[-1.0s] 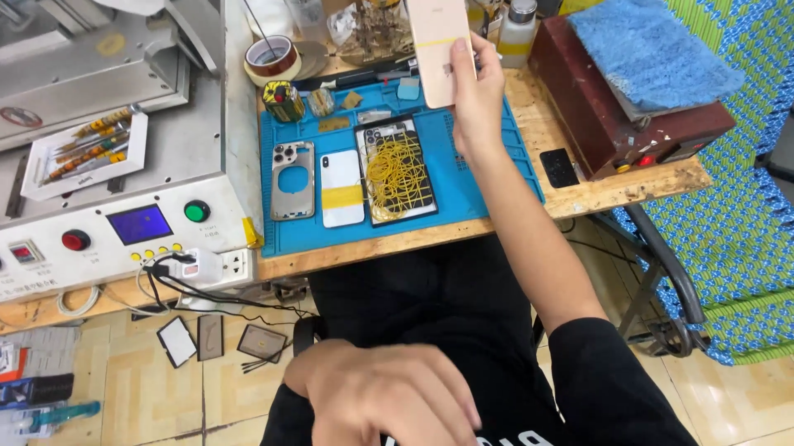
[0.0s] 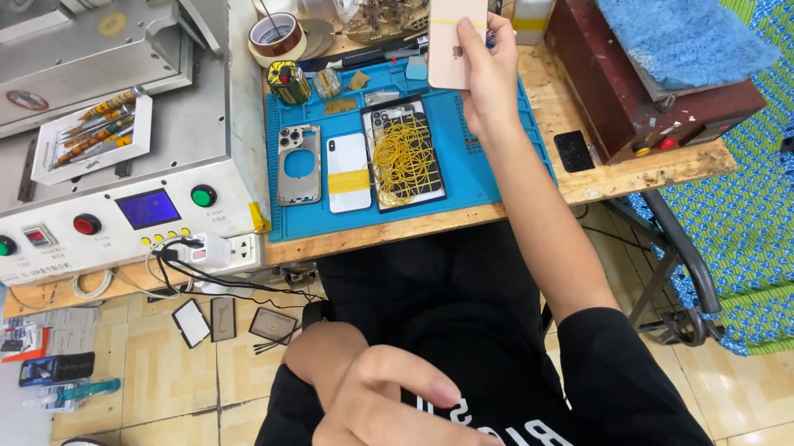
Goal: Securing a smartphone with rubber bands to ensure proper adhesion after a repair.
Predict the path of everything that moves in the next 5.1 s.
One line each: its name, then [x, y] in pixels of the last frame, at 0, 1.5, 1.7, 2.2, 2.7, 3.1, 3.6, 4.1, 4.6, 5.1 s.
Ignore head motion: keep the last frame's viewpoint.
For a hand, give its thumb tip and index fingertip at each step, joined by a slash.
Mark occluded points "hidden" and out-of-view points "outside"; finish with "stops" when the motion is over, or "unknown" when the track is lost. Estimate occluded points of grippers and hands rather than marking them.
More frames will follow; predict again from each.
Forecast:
rose gold iPhone: [457, 32] [408, 95] [410, 94] [406, 118] [406, 147] [403, 143] [401, 108] [409, 99] [407, 77] [415, 52]
yellow rubber band: hidden hidden [387, 116] [366, 78] [377, 84] [377, 83] [386, 69] [392, 77] [395, 76] [387, 54]
left hand: outside [382, 125]/[382, 115] [382, 128]/[384, 111] [372, 89]/[372, 75] [378, 76]/[375, 63] [380, 70]/[377, 58] [379, 55]/[372, 46] [384, 74]/[375, 65] [383, 77]/[375, 67] [352, 47]/[368, 100]
right hand: [465, 22]/[474, 19] [414, 61]/[414, 73] [413, 63]/[410, 73] [397, 90]/[384, 60] [388, 121]/[372, 99] [389, 115]/[379, 105] [411, 77]/[411, 55] [422, 71]/[420, 58] [423, 44]/[423, 51] [422, 17]/[421, 19]

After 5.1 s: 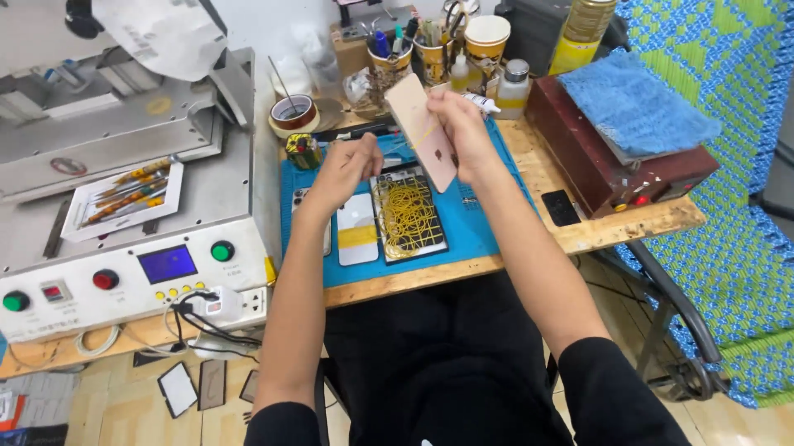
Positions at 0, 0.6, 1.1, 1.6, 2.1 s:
rose gold iPhone: [422, 131] [410, 204] [408, 176] [401, 161] [407, 154]
yellow rubber band: [399, 134] [385, 195] [392, 165] [391, 153] [396, 147]
left hand: [370, 128]/[382, 170] [358, 126]/[376, 164] [383, 142]/[382, 141] [381, 142]/[373, 112] [375, 137]/[359, 112]
right hand: [428, 104]/[427, 106] [384, 190]/[376, 180] [391, 154]/[388, 142] [400, 134]/[399, 119] [405, 126]/[415, 124]

